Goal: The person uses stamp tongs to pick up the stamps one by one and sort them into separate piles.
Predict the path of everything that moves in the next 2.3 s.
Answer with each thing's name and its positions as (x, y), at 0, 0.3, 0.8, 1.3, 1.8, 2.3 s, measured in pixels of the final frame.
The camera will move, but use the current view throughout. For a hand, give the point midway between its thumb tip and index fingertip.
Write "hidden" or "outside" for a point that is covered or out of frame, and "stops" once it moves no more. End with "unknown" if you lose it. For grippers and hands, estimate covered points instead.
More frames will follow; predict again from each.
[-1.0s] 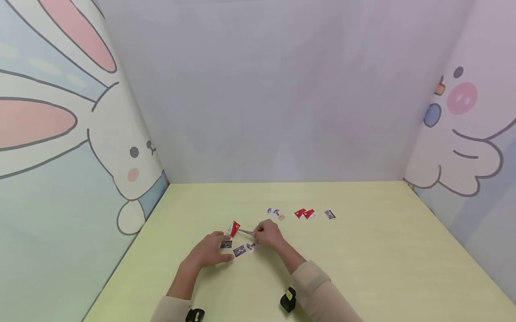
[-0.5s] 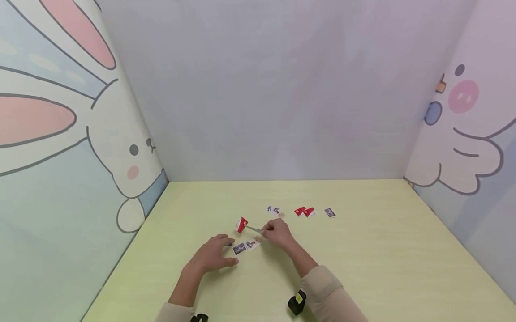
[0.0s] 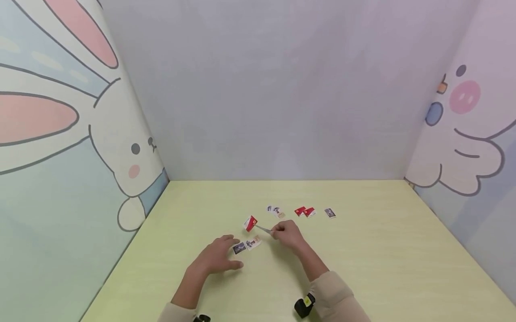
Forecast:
metal stamp tongs: (265, 230) (273, 231) (282, 232) (289, 234) (296, 235) (304, 233)
red and white stamp: (250, 224) (258, 224) (267, 224) (276, 225) (281, 225) (290, 222)
left hand: (239, 257) (243, 259) (252, 260) (255, 260) (258, 262) (258, 263)
right hand: (273, 236) (280, 238) (289, 240) (297, 242) (304, 243) (312, 242)

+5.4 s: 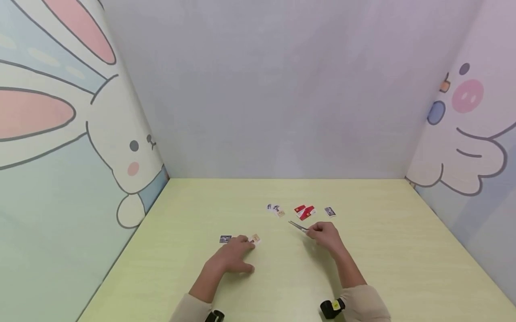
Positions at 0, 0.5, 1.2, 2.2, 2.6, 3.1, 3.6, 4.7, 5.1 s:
metal stamp tongs: (300, 227) (288, 232) (278, 236) (269, 239) (269, 239) (269, 240) (273, 239) (285, 236) (289, 233)
white illustrated stamp: (254, 239) (254, 239) (254, 239) (254, 239) (254, 239) (254, 240) (257, 238) (268, 233) (272, 229)
left hand: (253, 262) (253, 264) (254, 264) (254, 263) (254, 263) (254, 264) (254, 263) (244, 264) (241, 263)
right hand: (310, 236) (298, 240) (287, 243) (278, 245) (277, 244) (278, 245) (283, 243) (296, 244) (299, 240)

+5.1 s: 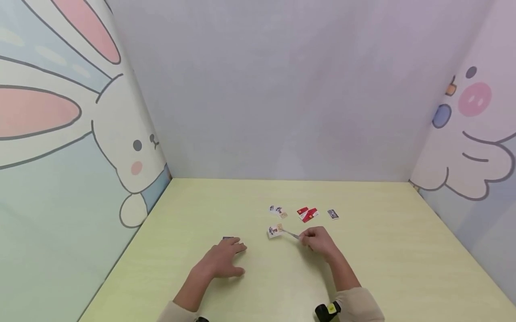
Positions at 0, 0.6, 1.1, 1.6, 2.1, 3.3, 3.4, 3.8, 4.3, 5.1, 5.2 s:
metal stamp tongs: (292, 234) (295, 228) (296, 221) (294, 222) (292, 224) (289, 234) (288, 235) (281, 242) (271, 246) (257, 246) (255, 246)
white illustrated stamp: (276, 230) (280, 222) (281, 213) stops
left hand: (244, 264) (237, 267) stops
right hand: (302, 242) (305, 237) (305, 230) (303, 230) (300, 232) (299, 243) (298, 244) (291, 250) (280, 253) (264, 253) (263, 254)

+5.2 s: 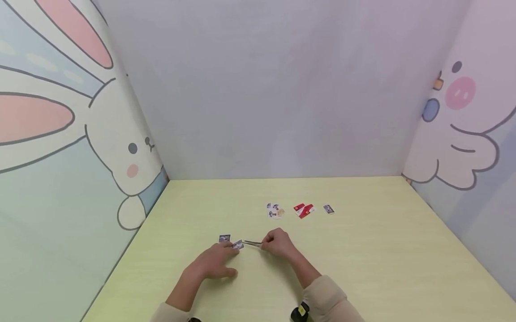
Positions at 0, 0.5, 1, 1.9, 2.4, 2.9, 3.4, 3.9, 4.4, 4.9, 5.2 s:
metal stamp tongs: (253, 243) (252, 247) (254, 244) (275, 240) (287, 239) (295, 238) (304, 235) (312, 232) (319, 231) (327, 229) (334, 225)
dark purple stamp: (238, 245) (238, 244) (239, 242) (261, 236) (273, 233) (281, 230) (289, 227) (297, 224) (306, 222) (314, 220) (320, 216)
left hand: (236, 267) (235, 266) (234, 264) (233, 257) (228, 258) stops
right hand: (261, 250) (261, 254) (263, 252) (285, 248) (297, 247) (306, 246) (314, 244) (322, 243) (331, 242) (339, 240) (345, 236)

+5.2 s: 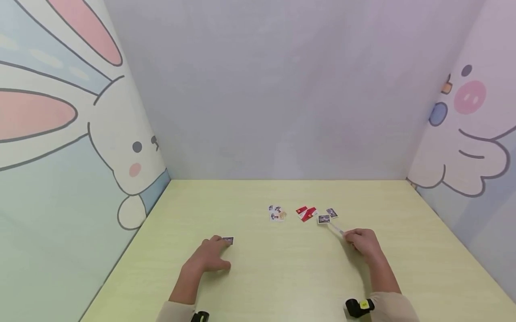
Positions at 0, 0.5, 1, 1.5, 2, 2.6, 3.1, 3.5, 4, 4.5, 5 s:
metal stamp tongs: (337, 229) (343, 226) (347, 226) (350, 224) (349, 226) (341, 226) (331, 225) (319, 226) (303, 228) (290, 231) (280, 236)
dark purple stamp: (323, 219) (331, 216) stops
right hand: (349, 240) (355, 237) (359, 237) (363, 237) (360, 238) (349, 235) (342, 236) (329, 237) (314, 238) (300, 241) (288, 246)

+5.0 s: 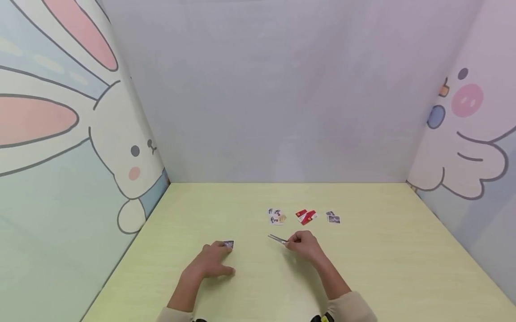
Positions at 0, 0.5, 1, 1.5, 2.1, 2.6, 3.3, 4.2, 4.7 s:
metal stamp tongs: (279, 239) (270, 243) (260, 245) (251, 248) (244, 245) (242, 243) (243, 244) (259, 242) (273, 243)
dark purple stamp: (228, 244) (228, 244) (228, 244) (228, 244) (228, 244) (228, 244) (229, 243) (244, 238) (257, 239)
left hand: (231, 265) (231, 266) (231, 265) (231, 265) (231, 264) (231, 265) (232, 266) (240, 258) (250, 256)
right hand: (288, 248) (280, 252) (268, 254) (259, 255) (251, 253) (249, 250) (252, 251) (267, 249) (281, 252)

